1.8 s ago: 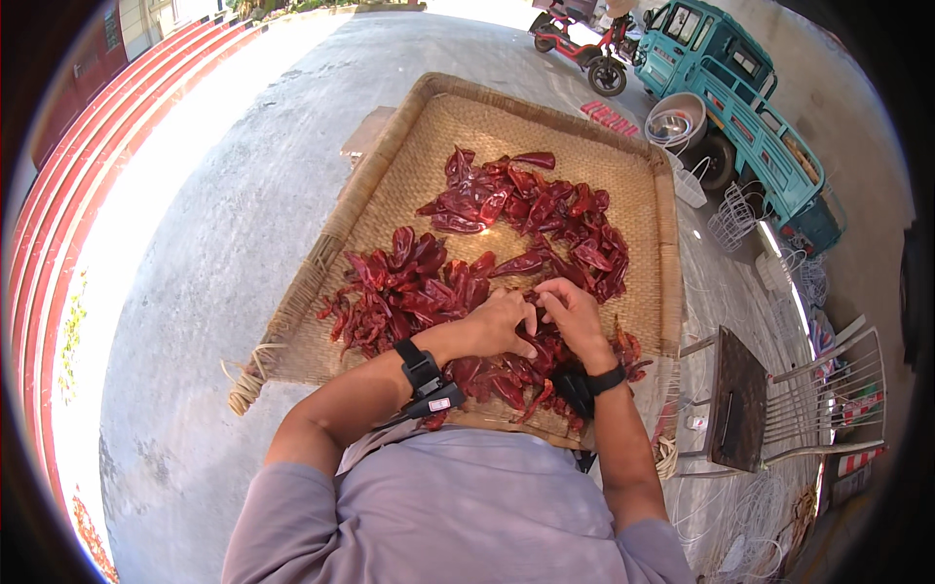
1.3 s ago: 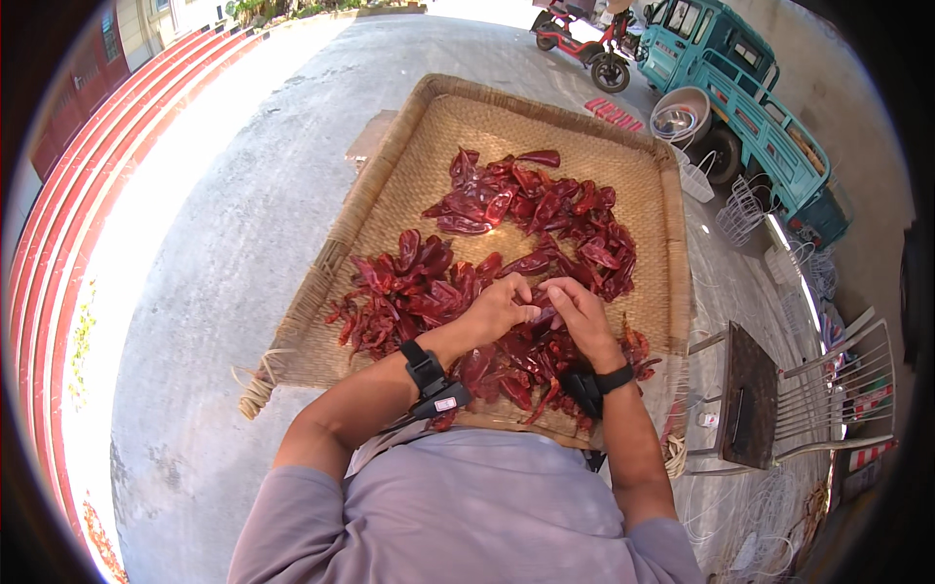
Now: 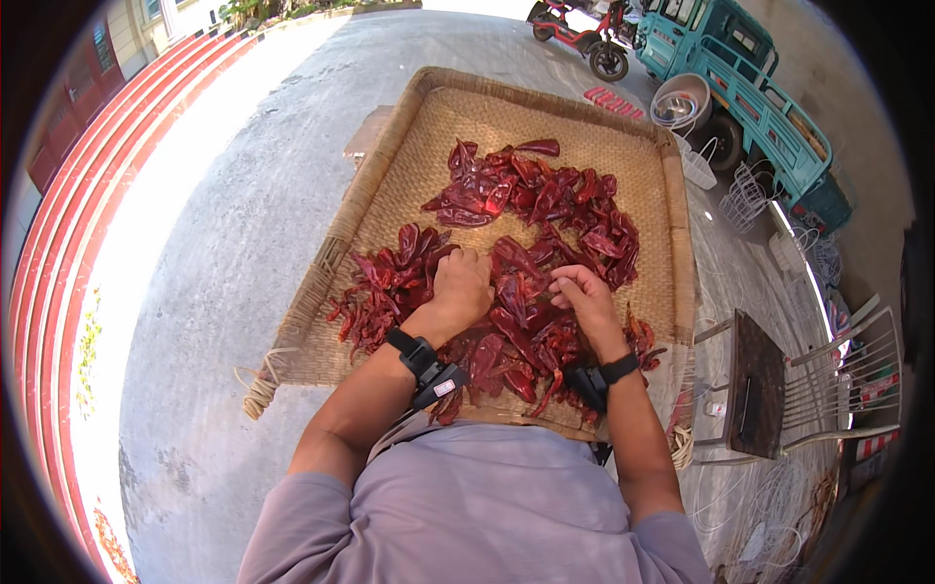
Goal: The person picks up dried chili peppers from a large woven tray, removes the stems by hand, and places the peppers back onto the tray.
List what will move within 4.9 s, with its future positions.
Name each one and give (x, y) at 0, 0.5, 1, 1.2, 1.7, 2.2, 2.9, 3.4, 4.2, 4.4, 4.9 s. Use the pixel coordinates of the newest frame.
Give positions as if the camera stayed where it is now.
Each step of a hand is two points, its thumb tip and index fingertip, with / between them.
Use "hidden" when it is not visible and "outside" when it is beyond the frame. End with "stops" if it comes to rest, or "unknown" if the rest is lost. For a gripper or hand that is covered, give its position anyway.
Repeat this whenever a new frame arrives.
long red dried chili: hidden (516, 295) (530, 309) (528, 307) (522, 309) (524, 307) (532, 295) (535, 293) hidden hidden hidden
left hand: (489, 292)/(483, 266) (502, 273)/(498, 262) (538, 283)/(533, 277) (535, 281)/(529, 276) (528, 283)/(524, 277) (526, 283)/(522, 278) (529, 290)/(525, 281) (532, 289)/(529, 281) (512, 253)/(515, 249) stops
right hand: (563, 280)/(555, 275) (561, 281)/(553, 277) (542, 296)/(535, 284) (540, 301)/(535, 286) (535, 302)/(530, 291) (538, 298)/(536, 289) (560, 280)/(555, 271) (547, 292)/(542, 278) (531, 316)/(528, 294) (530, 317)/(525, 296) (525, 319)/(523, 305)

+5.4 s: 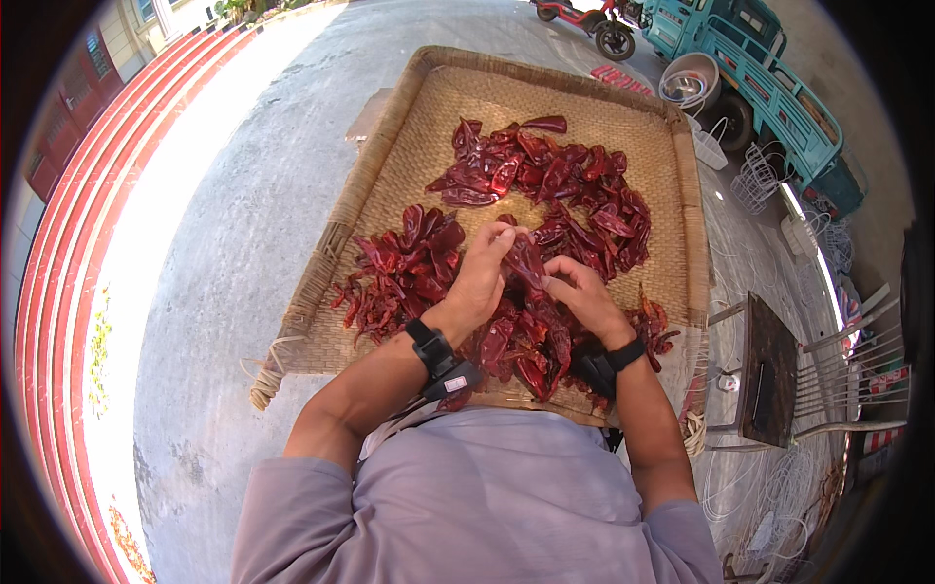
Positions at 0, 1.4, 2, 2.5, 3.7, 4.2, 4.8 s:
broad dark red dried chili: (526, 264) (526, 280) (523, 273) (531, 269) (544, 270) (547, 265) (556, 251)
left hand: (511, 233)/(515, 232) (521, 248)/(524, 251) (517, 244)/(523, 246) (518, 241)/(523, 239) (523, 252)/(526, 252) (519, 244)/(526, 249) (523, 252)/(526, 252)
right hand: (544, 284)/(542, 281) (564, 260)/(555, 255) (538, 294)/(535, 265) (552, 278)/(543, 258) (577, 251)/(567, 247) (581, 248)/(572, 243) (593, 245)/(587, 237)

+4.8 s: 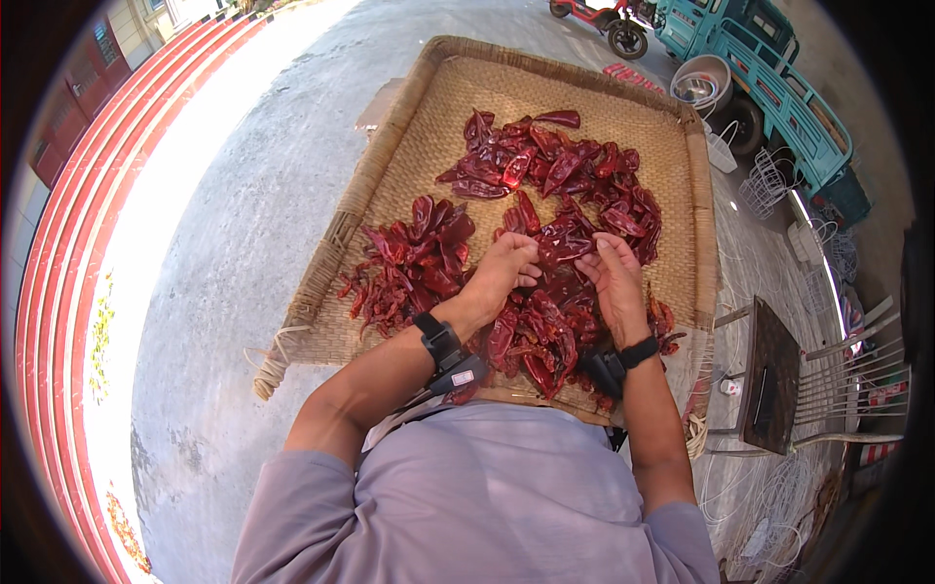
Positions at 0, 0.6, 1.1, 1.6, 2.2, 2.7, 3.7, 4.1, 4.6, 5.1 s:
broad dark red dried chili: (565, 247) (564, 206) stops
left hand: (532, 247)/(535, 247) (531, 258)/(531, 247) (545, 263)/(555, 241) (541, 252)/(549, 239) (498, 264)/(496, 232) (498, 266)/(509, 234) (545, 279)/(557, 260) (544, 278)/(555, 262) (540, 274)/(553, 257) (539, 273)/(547, 255)
right hand: (602, 242)/(597, 234) (599, 246)/(593, 238) (590, 247)/(583, 239) (592, 243)/(598, 227) (595, 246)/(589, 237) (590, 251)/(582, 243) (569, 262)/(562, 245) (564, 266)/(559, 248) stops

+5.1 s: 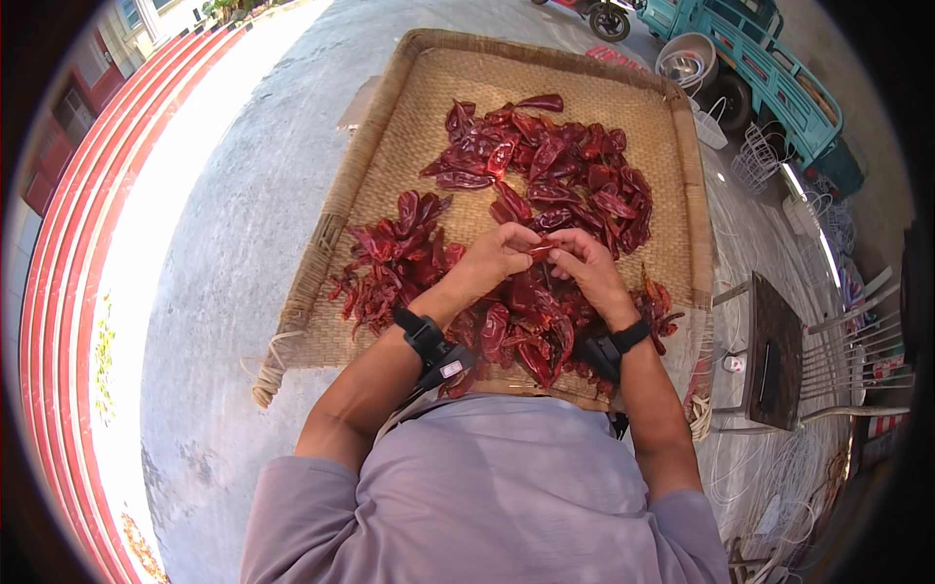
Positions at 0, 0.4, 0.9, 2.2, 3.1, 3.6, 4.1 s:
small bright red dried chili: (541, 251) (541, 250) (542, 248) (536, 253) (539, 232) hidden hidden
left hand: (530, 261)/(538, 243) (529, 260)/(535, 245) (528, 259)/(534, 242) (535, 238)/(534, 229) (533, 252)/(532, 230) (516, 244)/(516, 218) (514, 278)/(510, 254)
right hand: (554, 252)/(549, 240) (555, 253)/(550, 241) (556, 251)/(550, 240) (547, 277)/(544, 249) (559, 239)/(557, 225) (596, 215)/(595, 200) (549, 268)/(558, 236)

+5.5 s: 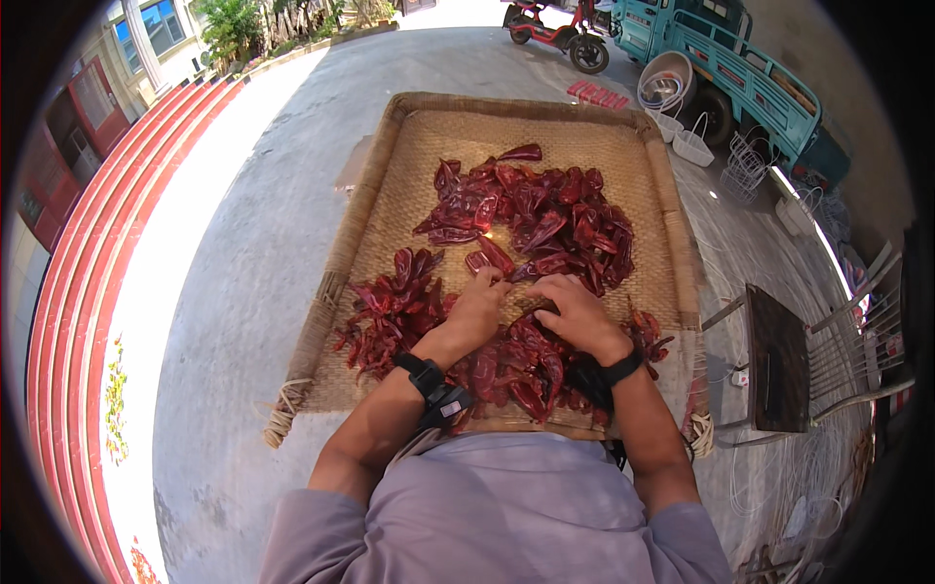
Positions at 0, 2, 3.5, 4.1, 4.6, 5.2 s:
wide wrinkled dried chili: hidden hidden (523, 269) (522, 233) stops
left hand: (502, 308)/(510, 286) (479, 277)/(482, 252) (511, 294)/(506, 271) (434, 271)/(420, 245) (458, 300)/(458, 278) (473, 272)/(465, 268)
right hand: (543, 309)/(538, 287) (558, 278)/(549, 274) stops

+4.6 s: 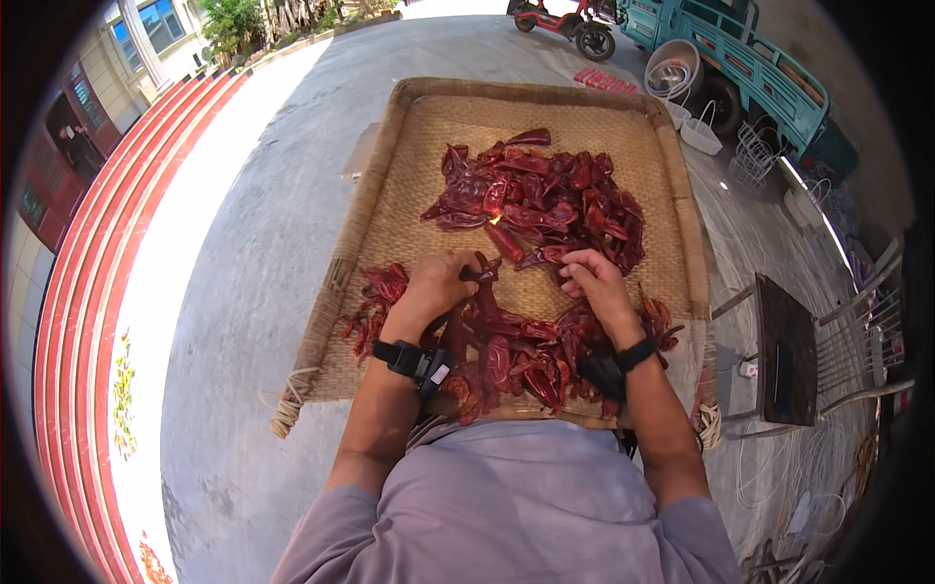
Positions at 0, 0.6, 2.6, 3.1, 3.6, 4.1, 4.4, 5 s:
left hand: (468, 285)/(468, 263) (484, 256)/(475, 253) (471, 268)/(467, 255) (451, 269)/(437, 250) (465, 289)/(456, 280) (485, 254)/(466, 233) (508, 295)/(505, 265) (509, 324)/(527, 290)
right hand: (573, 265)/(566, 260) (570, 266)/(563, 261) (557, 277)/(551, 274) unknown

